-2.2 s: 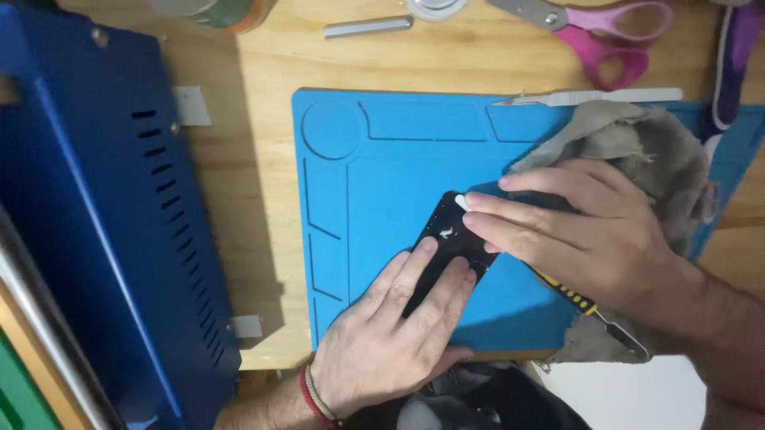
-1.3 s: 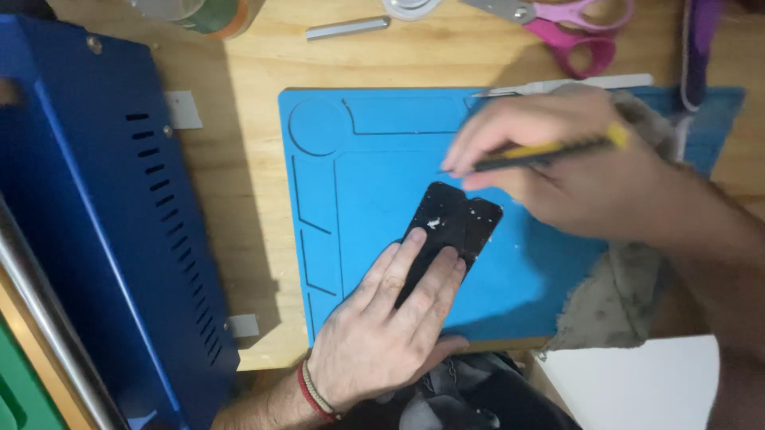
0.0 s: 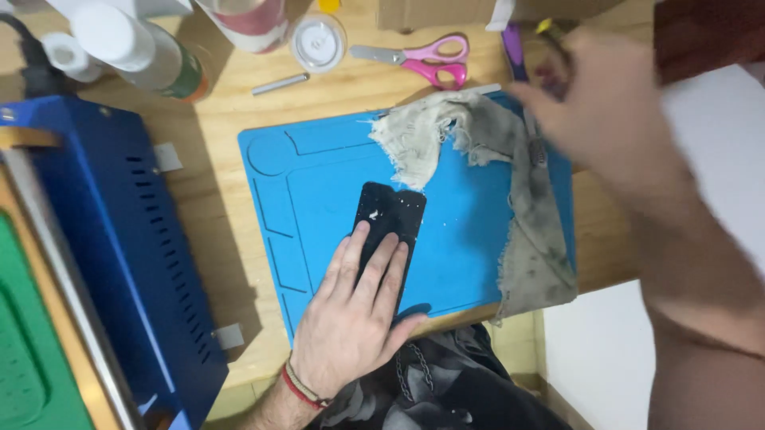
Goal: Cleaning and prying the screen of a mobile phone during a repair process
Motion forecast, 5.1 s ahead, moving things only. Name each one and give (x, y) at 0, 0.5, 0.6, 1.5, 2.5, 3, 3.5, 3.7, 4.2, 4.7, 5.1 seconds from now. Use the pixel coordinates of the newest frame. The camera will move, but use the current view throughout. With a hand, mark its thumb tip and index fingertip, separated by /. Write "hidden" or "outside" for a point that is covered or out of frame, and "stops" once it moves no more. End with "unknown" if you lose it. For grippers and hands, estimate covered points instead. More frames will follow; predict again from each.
black phone screen: (382, 245) (386, 250) (386, 250) (377, 259) (419, 272) (424, 282) (429, 264) (436, 255) (429, 260) (443, 251) (438, 262)
yellow and black pry tool: (555, 42) (458, 50) (466, 43) (691, 386) (606, 116) (320, 224) (610, 146) (345, 308) (520, 239) (654, 193) (552, 88)
stained gray cloth: (502, 149) (502, 149) (502, 149) (598, 328) (557, 133) (334, 233) (573, 157) (337, 286) (503, 220) (618, 181) (496, 132)
purple and white toothbrush: (519, 69) (439, 64) (433, 57) (443, 79) stops
left hand: (431, 319)/(404, 247) (435, 325)/(407, 251) (436, 326)/(407, 251) (535, 392)/(556, 393) (397, 322)/(376, 258) (408, 321)/(395, 282) (402, 316)/(353, 246) (394, 324)/(332, 255) (399, 312)/(317, 253) (403, 305)/(324, 253) (380, 302)/(321, 249)
right hand: (505, 89)/(550, 81) (463, 65)/(472, 47) (454, 56)/(472, 31) (583, 314)/(651, 336) (564, 163)/(587, 142) (370, 209)/(350, 214) (573, 193)/(586, 160) (360, 294)/(360, 287) (516, 259)/(535, 219) (639, 202)/(652, 188) (481, 150)/(545, 69)

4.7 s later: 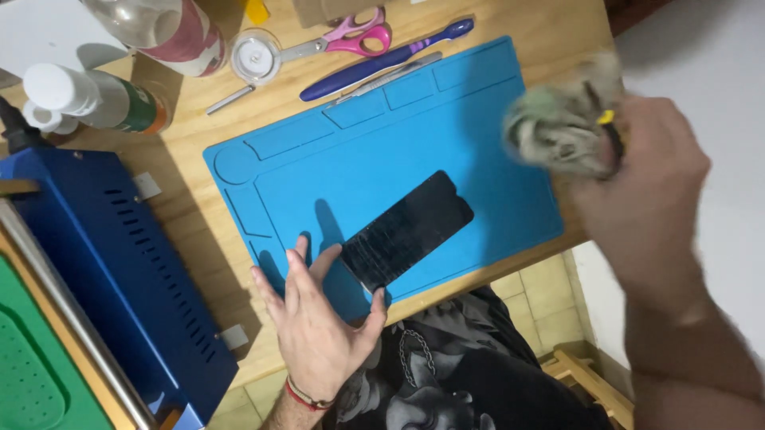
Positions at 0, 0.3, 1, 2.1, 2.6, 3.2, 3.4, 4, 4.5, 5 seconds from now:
black phone screen: (408, 232) (406, 243) (396, 247) (394, 249) (389, 238) stops
yellow and black pry tool: (611, 134) (468, 52) (358, 45) hidden (346, 158) (378, 159) (397, 188) (435, 292) (390, 290) (390, 289)
stained gray cloth: (562, 129) (397, 106) (330, 94) hidden hidden hidden hidden hidden hidden outside
left hand: (382, 289)/(291, 252) (362, 290)/(287, 248) (372, 287)/(294, 227) (364, 289)/(306, 226) (381, 309)/(354, 268) (384, 291)/(394, 250) (383, 291)/(392, 249) (395, 325)/(372, 280) (343, 307)/(353, 302) (339, 306)/(350, 303)
right hand: (600, 146)/(607, 129) (419, 127)/(454, 35) (336, 133)/(375, 29) outside (330, 174)/(359, 199) (358, 206)/(340, 207) (361, 229)/(349, 219) (393, 314)/(388, 303) (526, 40)/(510, 48) (611, 15)/(596, 4)

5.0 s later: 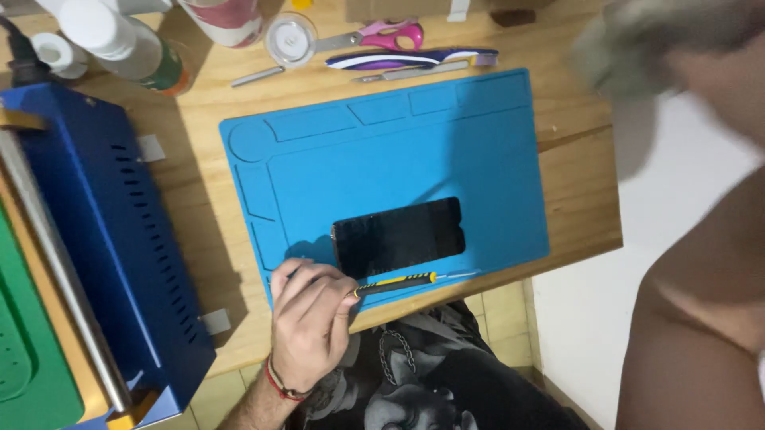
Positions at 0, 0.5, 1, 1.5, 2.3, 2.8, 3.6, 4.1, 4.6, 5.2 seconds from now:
yellow and black pry tool: (397, 283) (394, 280) (389, 265) (393, 261) (399, 261) (405, 259) (399, 261) (451, 155) (423, 201) (463, 234)
stained gray cloth: (633, 48) (611, 416) hidden hidden (612, 41) hidden hidden hidden hidden hidden
left hand: (347, 294)/(353, 295) (346, 288)/(353, 292) (345, 283)/(350, 287) (350, 280)/(354, 284) (351, 275)/(356, 283) (358, 275)/(360, 274) (353, 279)/(354, 275) (364, 278)/(320, 225) (402, 288)/(401, 243) (359, 272)/(370, 255)
right hand: (616, 63)/(606, 52) (645, 411)/(629, 419) (563, 297)/(563, 294) (596, 83)/(586, 48) (623, 53)/(629, 36) unknown

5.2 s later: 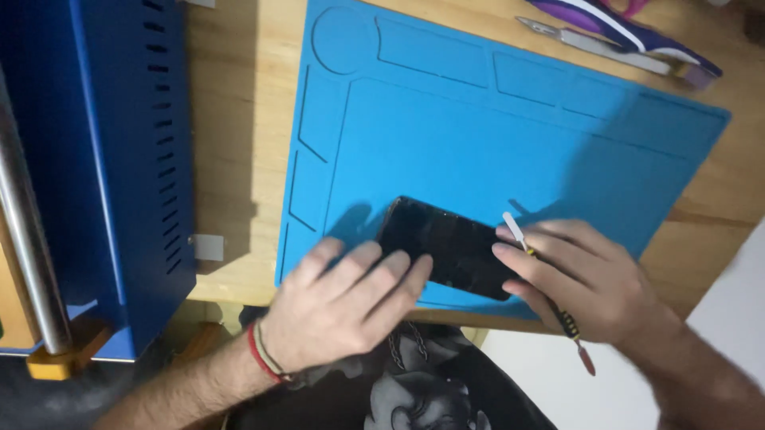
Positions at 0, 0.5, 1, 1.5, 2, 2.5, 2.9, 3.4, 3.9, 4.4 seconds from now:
black phone screen: (452, 248) (423, 231) (424, 199) (434, 191) stops
yellow and black pry tool: (550, 294) (633, 200) (616, 142) (614, 145) (611, 155) (688, 127) (625, 152) (612, 153) (595, 169) (593, 167)
left hand: (407, 281)/(428, 263) (465, 327)/(455, 231) (436, 272)/(470, 213) (448, 255)/(466, 199) (449, 252)/(466, 198) (462, 262)/(462, 213) (486, 280)/(481, 175) (486, 299)/(479, 174) stops
right hand: (508, 286)/(499, 250) (554, 190)/(531, 167) (506, 166)/(536, 152) (516, 163)/(531, 162) (509, 170)/(524, 167) (583, 138)/(604, 122) (526, 159)/(548, 150) (514, 163)/(532, 160) (502, 179)/(518, 175) (501, 180)/(513, 179)

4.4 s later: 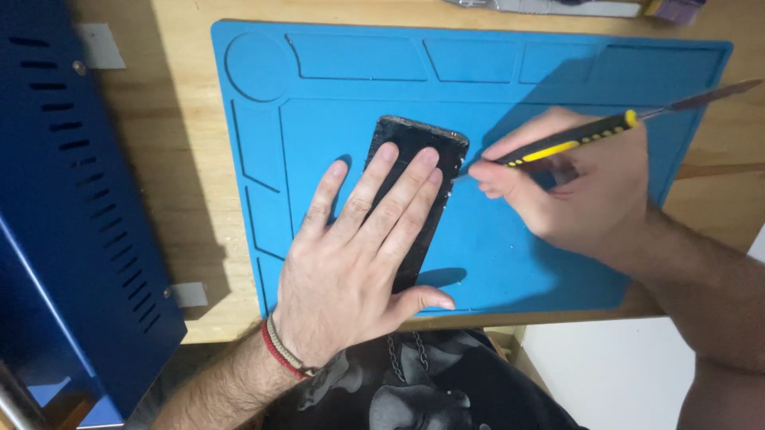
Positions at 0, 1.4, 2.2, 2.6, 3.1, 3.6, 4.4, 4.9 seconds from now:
black phone screen: (404, 198) (401, 204) (453, 245) (414, 221) (419, 192) (402, 206) stops
yellow and black pry tool: (562, 142) (701, 72) (595, 152) (709, 83) (646, 125) (591, 117) (583, 129) (577, 134)
left hand: (459, 310)/(437, 173) (400, 279)/(414, 198) (430, 267)/(433, 242) (476, 265)/(472, 232) (449, 223)/(403, 130) (450, 280)/(416, 167) (446, 262)/(430, 186) (447, 262)/(431, 184)
right hand: (464, 175)/(478, 172) (605, 89)/(599, 104) (508, 182)/(500, 178) (663, 94)/(585, 132) (532, 128)/(532, 121) (483, 142)/(498, 134) (479, 147)/(488, 146) (470, 156)/(477, 158)

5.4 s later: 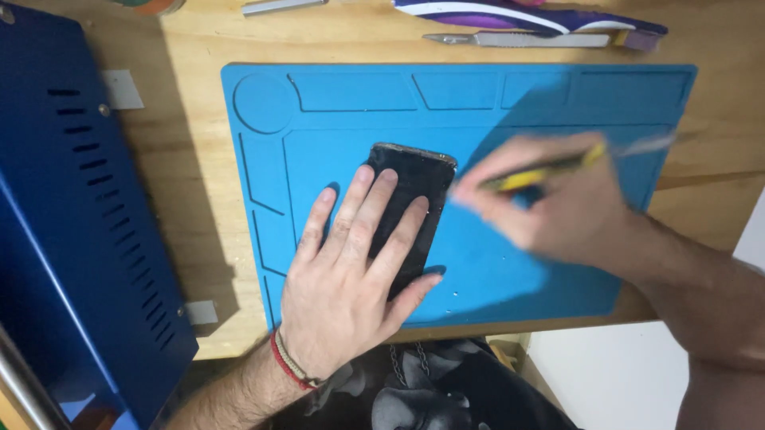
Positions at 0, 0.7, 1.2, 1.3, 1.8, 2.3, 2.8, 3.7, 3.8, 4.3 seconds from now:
black phone screen: (397, 220) (396, 220) (395, 222) (395, 222) (394, 224) (394, 223) (388, 227) (380, 232) stops
yellow and black pry tool: (544, 171) (536, 137) (532, 147) (502, 185) (512, 172) (527, 180) (544, 154) (495, 167) (495, 179) (495, 174)
left hand: (442, 276)/(424, 202) (441, 277)/(424, 202) (441, 278)/(423, 203) (441, 278)/(423, 203) (441, 280)/(422, 203) (442, 279)/(422, 203) (388, 299)/(432, 236) (431, 288)/(445, 234) stops
right hand: (451, 206)/(457, 198) (451, 183)/(458, 183) (450, 191)/(458, 197) (449, 206)/(453, 205) (449, 188)/(455, 190) (455, 193)/(456, 187) (474, 201)/(481, 189) (462, 210)/(466, 210) stops

